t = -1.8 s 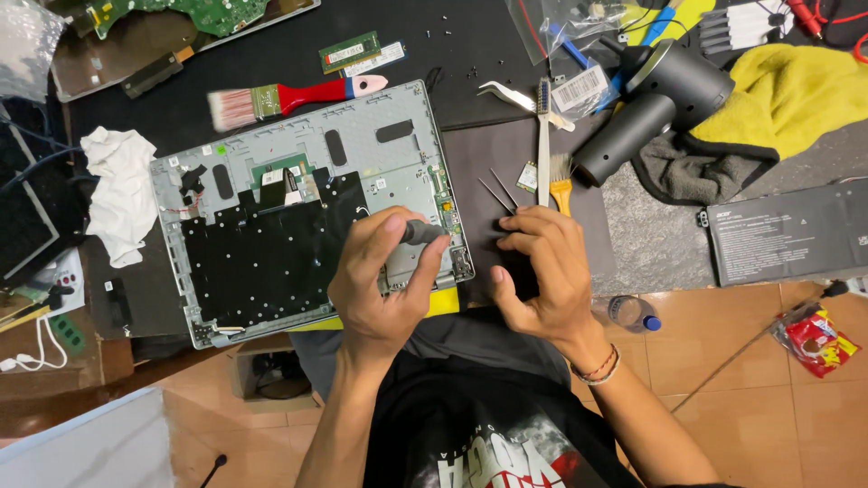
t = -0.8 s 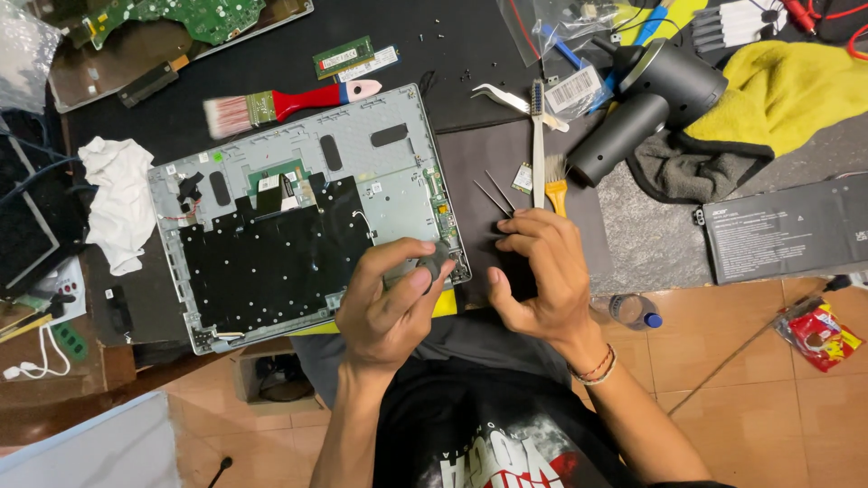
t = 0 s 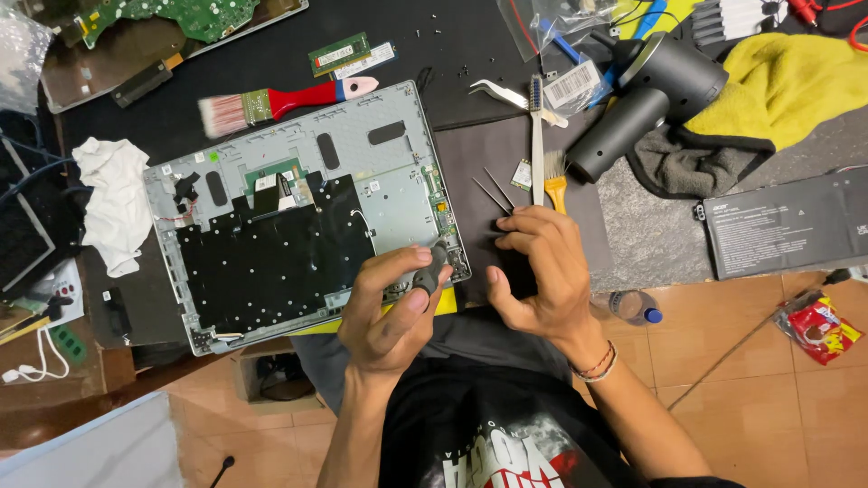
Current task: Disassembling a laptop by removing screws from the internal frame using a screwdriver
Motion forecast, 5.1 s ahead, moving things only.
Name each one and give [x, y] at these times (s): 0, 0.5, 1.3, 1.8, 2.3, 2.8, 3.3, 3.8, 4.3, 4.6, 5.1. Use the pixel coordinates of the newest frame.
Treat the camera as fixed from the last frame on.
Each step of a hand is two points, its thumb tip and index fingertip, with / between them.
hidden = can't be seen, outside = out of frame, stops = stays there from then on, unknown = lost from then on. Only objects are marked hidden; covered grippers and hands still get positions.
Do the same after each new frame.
dark gray precision screwdriver: [430, 272] [428, 277] [366, 313] [361, 316] [353, 317] [355, 304] [414, 276] [419, 273] [416, 265] [420, 265] [417, 251]
left hand: [448, 272]/[434, 295] [448, 276]/[427, 301] [396, 309]/[292, 341] [389, 317]/[283, 342] [386, 319]/[268, 340] [390, 299]/[285, 325] [437, 279]/[399, 295] [439, 276]/[406, 293] [438, 267]/[402, 277] [443, 270]/[414, 271] [435, 255]/[404, 250]
right hand: [488, 268]/[499, 248] [488, 254]/[494, 243] [452, 273]/[450, 263] [460, 274]/[450, 269] [459, 281]/[449, 275] [480, 272]/[469, 239] [510, 267]/[491, 228] [510, 271]/[488, 229] stops

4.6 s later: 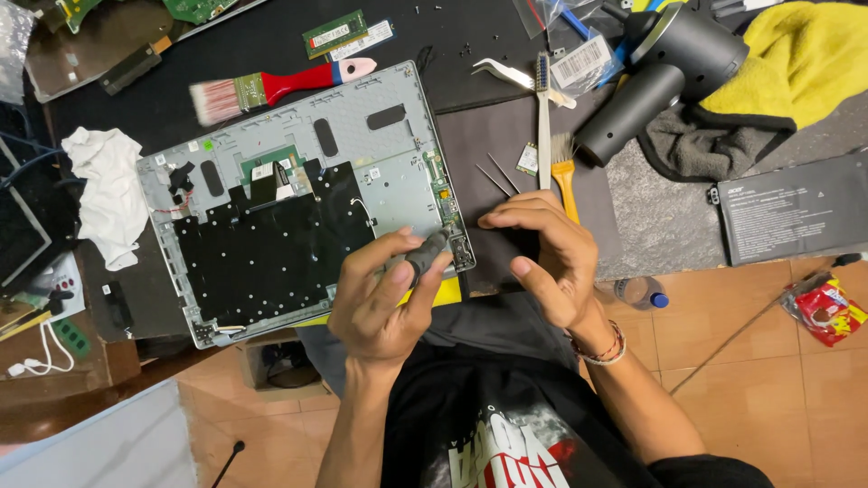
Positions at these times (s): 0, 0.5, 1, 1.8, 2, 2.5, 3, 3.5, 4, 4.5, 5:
dark gray precision screwdriver: [423, 256] [419, 242] [439, 234] [437, 227] [439, 229] [437, 226] [395, 243] [369, 195] [391, 10] [390, 4] [382, 16]
left hand: [447, 260]/[417, 264] [438, 245]/[406, 241] [450, 240]/[437, 230] [444, 231]/[426, 213] [451, 237]/[434, 213] [437, 233]/[432, 214] [423, 246]/[354, 237] [398, 205]/[291, 191] [407, 31]/outside [407, 22]/outside [401, 31]/outside
right hand: [517, 267]/[490, 221] [515, 266]/[491, 221] [515, 266]/[491, 221] [515, 266]/[491, 221] [514, 266]/[490, 221] [514, 267]/[490, 222] [495, 247]/[483, 215] [462, 180]/[459, 176] [487, 35]/[482, 33] [480, 29]/[474, 19] [473, 44]/[457, 31]

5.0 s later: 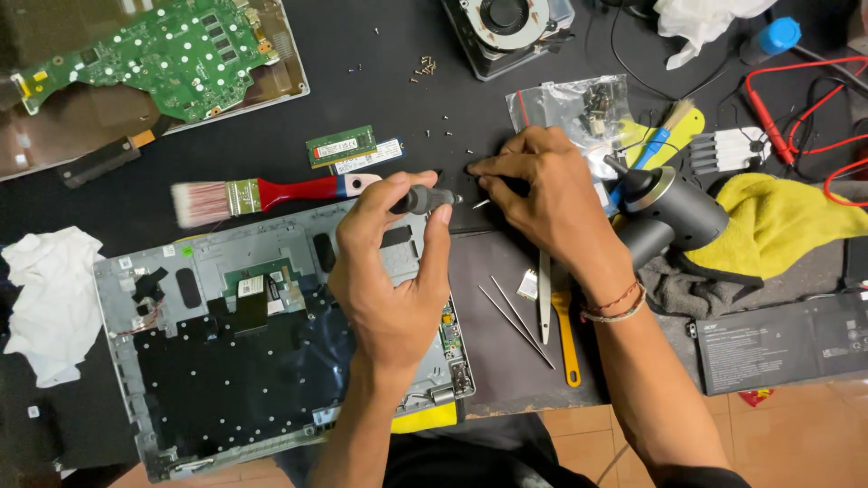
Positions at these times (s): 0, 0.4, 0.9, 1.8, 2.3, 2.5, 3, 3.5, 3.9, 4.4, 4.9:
dark gray precision screwdriver: [426, 201] [417, 219] [330, 366] outside outside outside [374, 482] [412, 466] [415, 463] [420, 465] [434, 441]
tiny screw: hidden hidden [449, 307] [440, 424] [442, 415] [444, 414] hidden hidden hidden hidden hidden
left hand: [440, 208]/[399, 189] [432, 227]/[381, 206] [355, 369]/[234, 385] outside outside outside [407, 470]/outside [432, 454]/outside [437, 451]/[404, 486] [437, 453]/outside [446, 419]/[422, 452]
right hand: [486, 180]/[471, 165] [487, 171]/[488, 175] [451, 299]/[464, 288] [450, 427]/[464, 408] [450, 422]/[466, 399] [450, 420]/[468, 401] [513, 352]/[509, 335] [527, 364]/[517, 338] stops

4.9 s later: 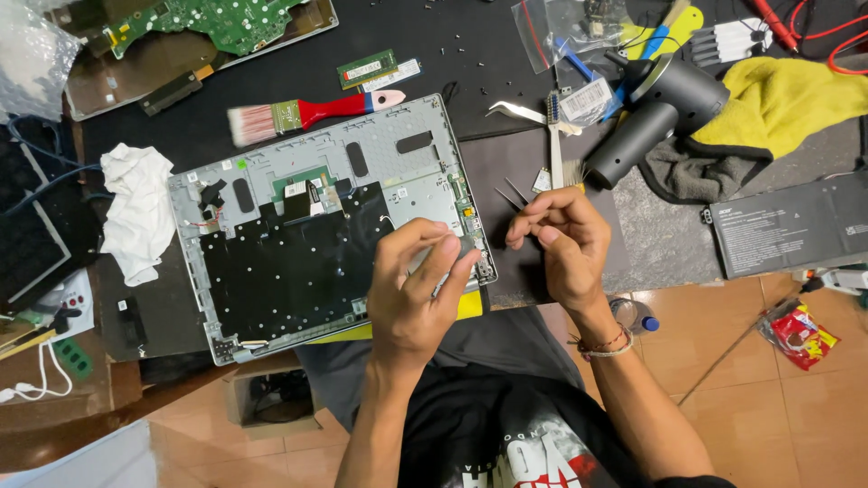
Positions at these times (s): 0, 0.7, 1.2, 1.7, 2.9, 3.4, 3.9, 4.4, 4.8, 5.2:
left hand: [473, 250]/[452, 235] [467, 252]/[447, 236] [468, 253]/[464, 235] [463, 254]/[449, 228] [479, 255]/[477, 238] [475, 253]/[470, 242] [475, 253]/[462, 236] [477, 252]/[459, 229] [462, 246]/[459, 223] [473, 241]/[466, 219]
right hand: [545, 231]/[534, 208] [533, 236]/[523, 211] [529, 237]/[520, 209] stops

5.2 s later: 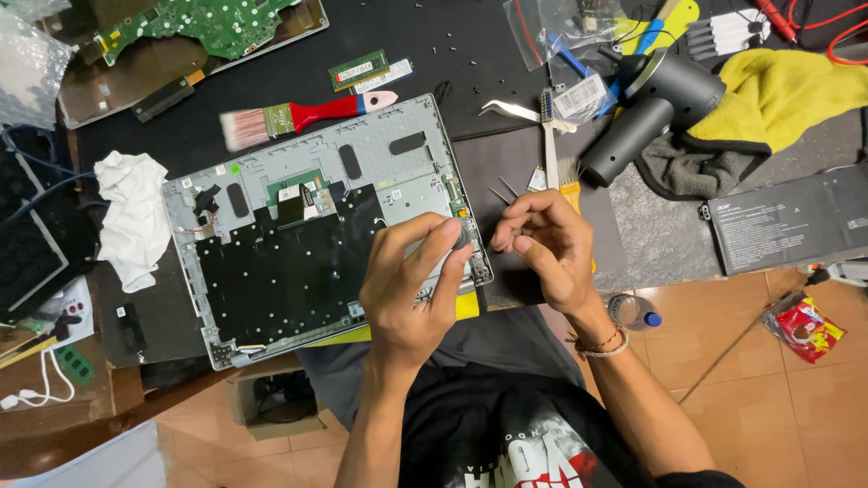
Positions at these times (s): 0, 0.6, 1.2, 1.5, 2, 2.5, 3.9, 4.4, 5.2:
dark gray precision screwdriver: [460, 239] [460, 241] [461, 242] [458, 245] [390, 258] [387, 259] [494, 212] [495, 212] [487, 204]
left hand: [465, 243]/[456, 222] [474, 246]/[462, 223] [467, 245]/[460, 226] [466, 250]/[450, 233] [403, 262]/[371, 272] [394, 268]/[373, 292] [444, 470]/[535, 402] unknown
right hand: [520, 239]/[511, 210] [519, 239]/[510, 210] [518, 239]/[509, 211] [520, 239]/[511, 211] [469, 239]/[481, 212] [449, 218]/[467, 198] [487, 227]/[474, 208] [489, 224]/[477, 204] [513, 217]/[501, 227]

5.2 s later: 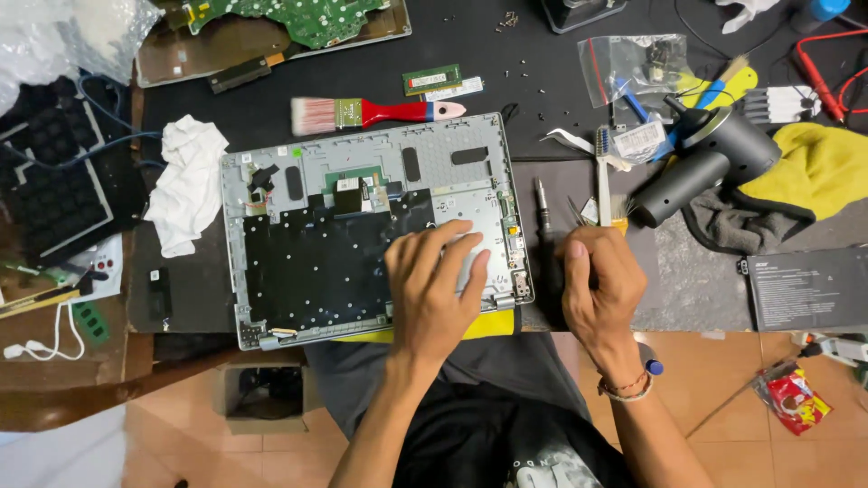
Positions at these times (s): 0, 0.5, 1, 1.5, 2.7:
left hand: [487, 250]/[484, 238] [467, 248]/[475, 232] [483, 249]/[481, 233] [473, 249]/[483, 239] [459, 246]/[460, 223]
right hand: [576, 240]/[560, 248] [569, 245]/[568, 242] [566, 247]/[565, 242] [565, 247]/[556, 255] [557, 252]/[549, 261]

